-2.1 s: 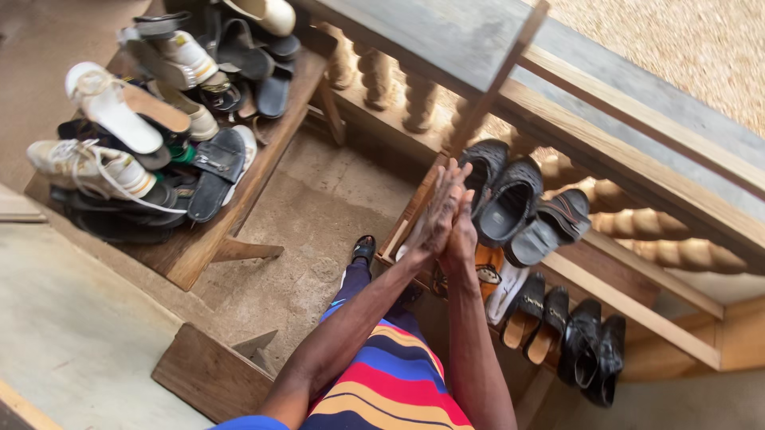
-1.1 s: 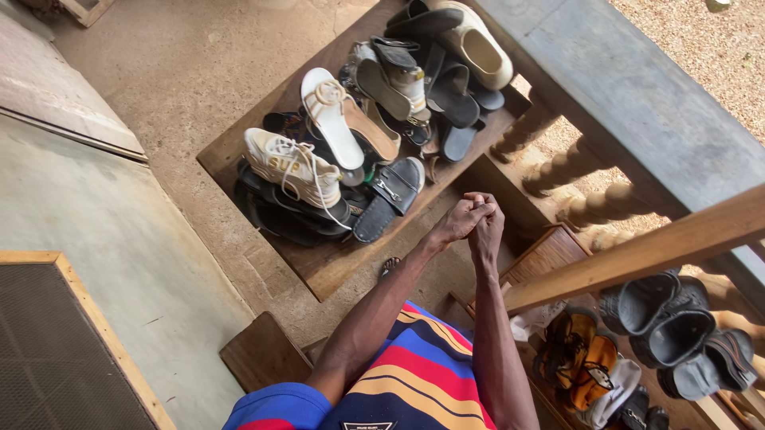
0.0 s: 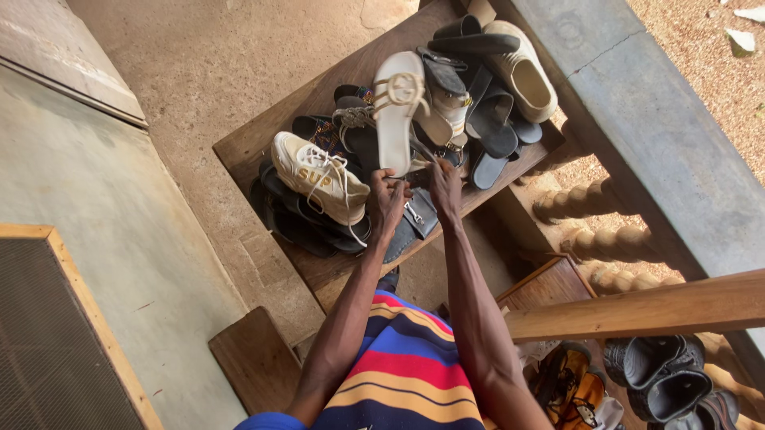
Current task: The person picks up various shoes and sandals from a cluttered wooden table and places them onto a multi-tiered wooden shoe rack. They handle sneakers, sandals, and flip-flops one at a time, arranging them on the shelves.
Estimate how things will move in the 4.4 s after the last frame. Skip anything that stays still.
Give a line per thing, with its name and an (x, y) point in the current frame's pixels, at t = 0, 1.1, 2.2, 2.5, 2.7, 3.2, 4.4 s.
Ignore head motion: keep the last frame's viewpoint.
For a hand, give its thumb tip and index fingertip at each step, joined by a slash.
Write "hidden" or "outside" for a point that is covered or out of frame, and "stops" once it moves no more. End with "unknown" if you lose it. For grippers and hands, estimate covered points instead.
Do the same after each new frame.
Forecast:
white sandal with gold buckle: (397, 113) (439, 159) (481, 132) stops
black sandal with knotted silver straps: (359, 134) (354, 139) (367, 134) (445, 102) (499, 89) (495, 86) (480, 85)
colorful beaded heeled mule: (313, 129) (313, 129) (313, 129) (313, 129) (313, 129) (333, 146) (288, 103)
left hand: (400, 181)/(393, 173) (384, 165)/(349, 147) (378, 149)/(353, 146) (430, 139)/(417, 127) (387, 134)/(376, 116) (352, 174)/(320, 134) (310, 128)/(258, 108)
right hand: (432, 165)/(427, 166) (443, 162)/(457, 150) (466, 158)/(492, 140) (459, 141)/(466, 133) (497, 114)/(504, 111) (492, 109)/(521, 97) (374, 129)/(378, 124)

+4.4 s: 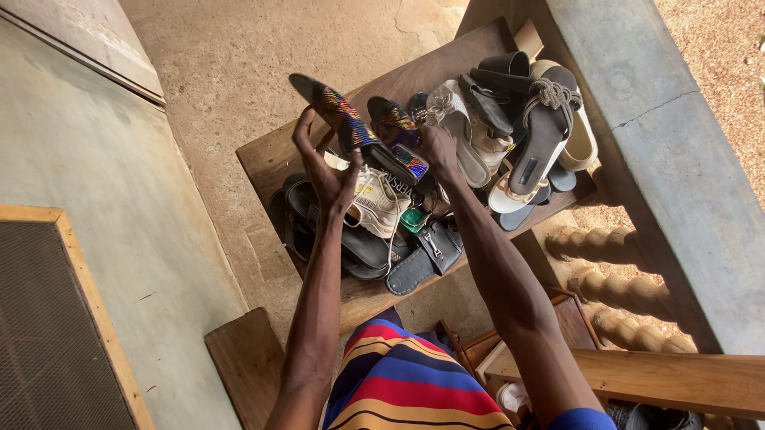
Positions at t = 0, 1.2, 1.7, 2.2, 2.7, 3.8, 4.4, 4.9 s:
colorful beaded heeled mule: (347, 124) (606, 276) outside outside outside outside outside outside
colorful beaded heeled mule: (399, 134) (674, 342) outside outside outside outside outside outside
left hand: (361, 148)/(308, 115) (569, 267)/(567, 236) outside outside outside outside outside outside
right hand: (415, 143)/(420, 138) (603, 341)/(603, 318) outside outside outside outside outside outside

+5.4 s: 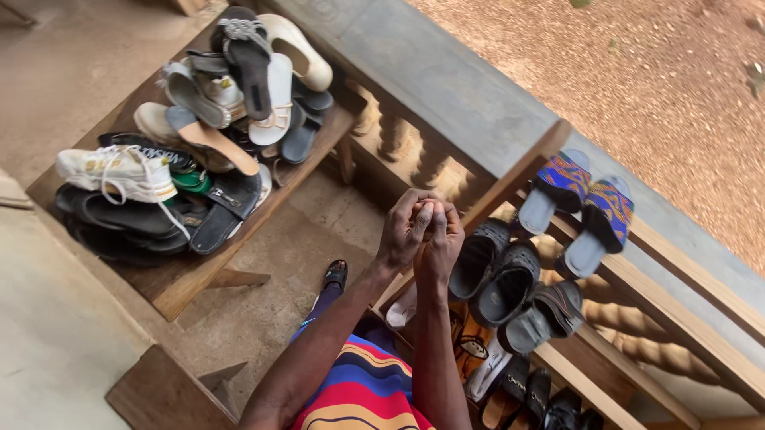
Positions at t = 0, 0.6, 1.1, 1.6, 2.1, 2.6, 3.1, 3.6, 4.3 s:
white SUP sneaker: (117, 173) (117, 173) (117, 173) (126, 172) (82, 164) (28, 159) (95, 152) (116, 152) (101, 152)
white SUP sneaker: (220, 91) (220, 91) (220, 91) (220, 91) (220, 91) (220, 91) (220, 91) (212, 105) (176, 111)
gray sandal with flower ornament: (194, 96) (194, 96) (194, 96) (194, 96) (190, 106) (178, 103) hidden hidden hidden
left hand: (430, 204)/(434, 199) (304, 203)/(310, 200) (228, 188)/(228, 189) (190, 180)/(165, 164) (115, 191)/(91, 180) (63, 187)/(42, 193) (135, 191)/(122, 180) (165, 197)/(148, 173) (142, 183)/(122, 160)
right hand: (439, 207)/(428, 203) (307, 202)/(305, 199) (247, 188)/(248, 186) (229, 179)/(230, 178) (233, 143)/(245, 134) (211, 119)/(220, 115) (187, 175)/(185, 168) (231, 118)/(242, 103) (205, 122)/(211, 119)

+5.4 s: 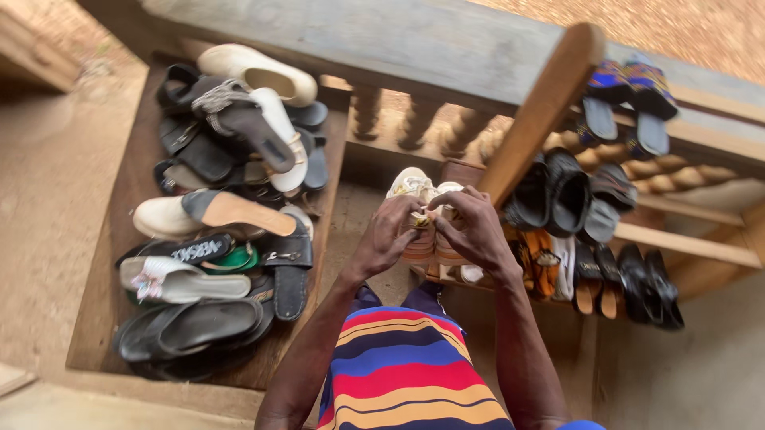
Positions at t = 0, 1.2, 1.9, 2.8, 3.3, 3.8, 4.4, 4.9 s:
white SUP sneaker: (411, 205) (737, 248) (711, 230) (719, 235) (701, 239) (714, 235) (722, 231) (740, 236)
white SUP sneaker: (451, 217) outside outside outside outside outside (764, 243) outside
left hand: (417, 231)/(421, 208) (734, 278)/(719, 240) (716, 248)/(702, 227) (718, 256)/(715, 233) (700, 261)/(700, 235) (710, 263)/(715, 241) (722, 262)/(728, 250) (747, 259)/(743, 230)
right hand: (430, 217)/(433, 206) outside (735, 266)/(739, 253) outside outside outside outside outside

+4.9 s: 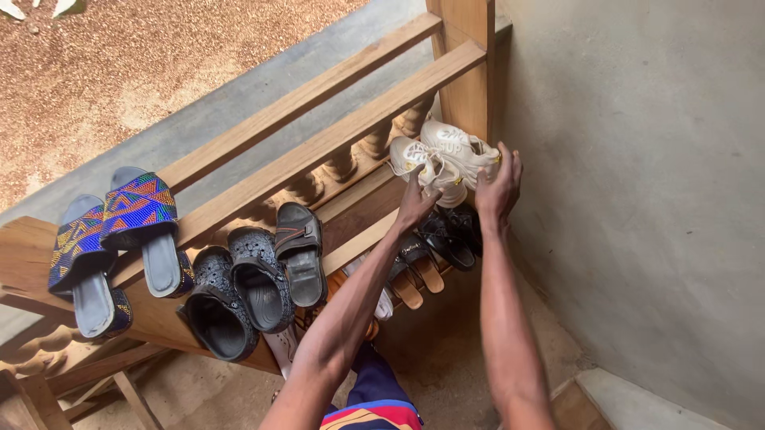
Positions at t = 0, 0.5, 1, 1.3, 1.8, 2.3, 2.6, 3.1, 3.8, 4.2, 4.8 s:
white SUP sneaker: (427, 171) (440, 161) stops
white SUP sneaker: (460, 152) (473, 143) stops
left hand: (442, 191)/(424, 163) (354, 247)/(357, 244) outside outside outside outside outside outside outside outside outside
right hand: (482, 171)/(499, 149) (350, 252)/(336, 245) outside outside outside outside outside outside outside outside outside

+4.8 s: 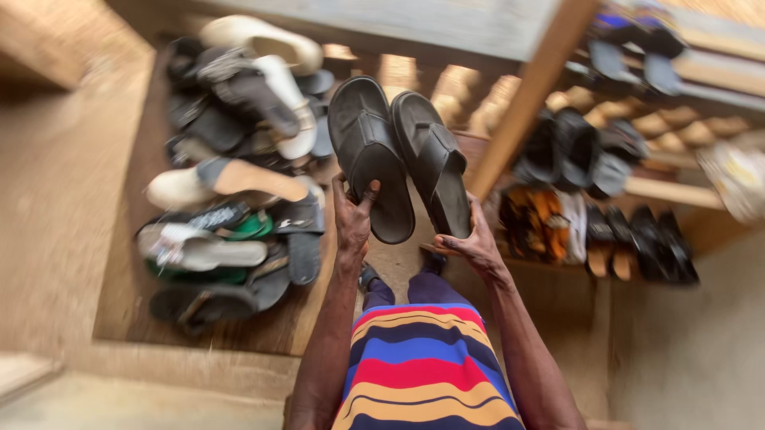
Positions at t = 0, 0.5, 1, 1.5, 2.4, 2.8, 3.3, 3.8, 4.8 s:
black leather flip-flop: (432, 161) (652, 237) (734, 198) (696, 178) (696, 181) (691, 181) stops
black leather flip-flop: (371, 158) (604, 215) (676, 186) (642, 173) (651, 170) (665, 168) (672, 165) (726, 161) (710, 188)
left hand: (377, 186)/(358, 171) (597, 237)/(576, 207) (666, 205)/(646, 181) (635, 187)/(616, 181) (635, 183)/(622, 180) (641, 174)/(639, 152) (654, 194)/(652, 182) (692, 191)/(682, 184) (494, 196)/(486, 193)
right hand: (433, 242)/(453, 193) (610, 286)/(627, 265) (695, 232)/(714, 228) (670, 203)/(702, 199) (685, 207)/(695, 203) (684, 206)/(695, 202) (680, 205)/(692, 200) (705, 194)/(712, 194) (485, 185)/(474, 187)

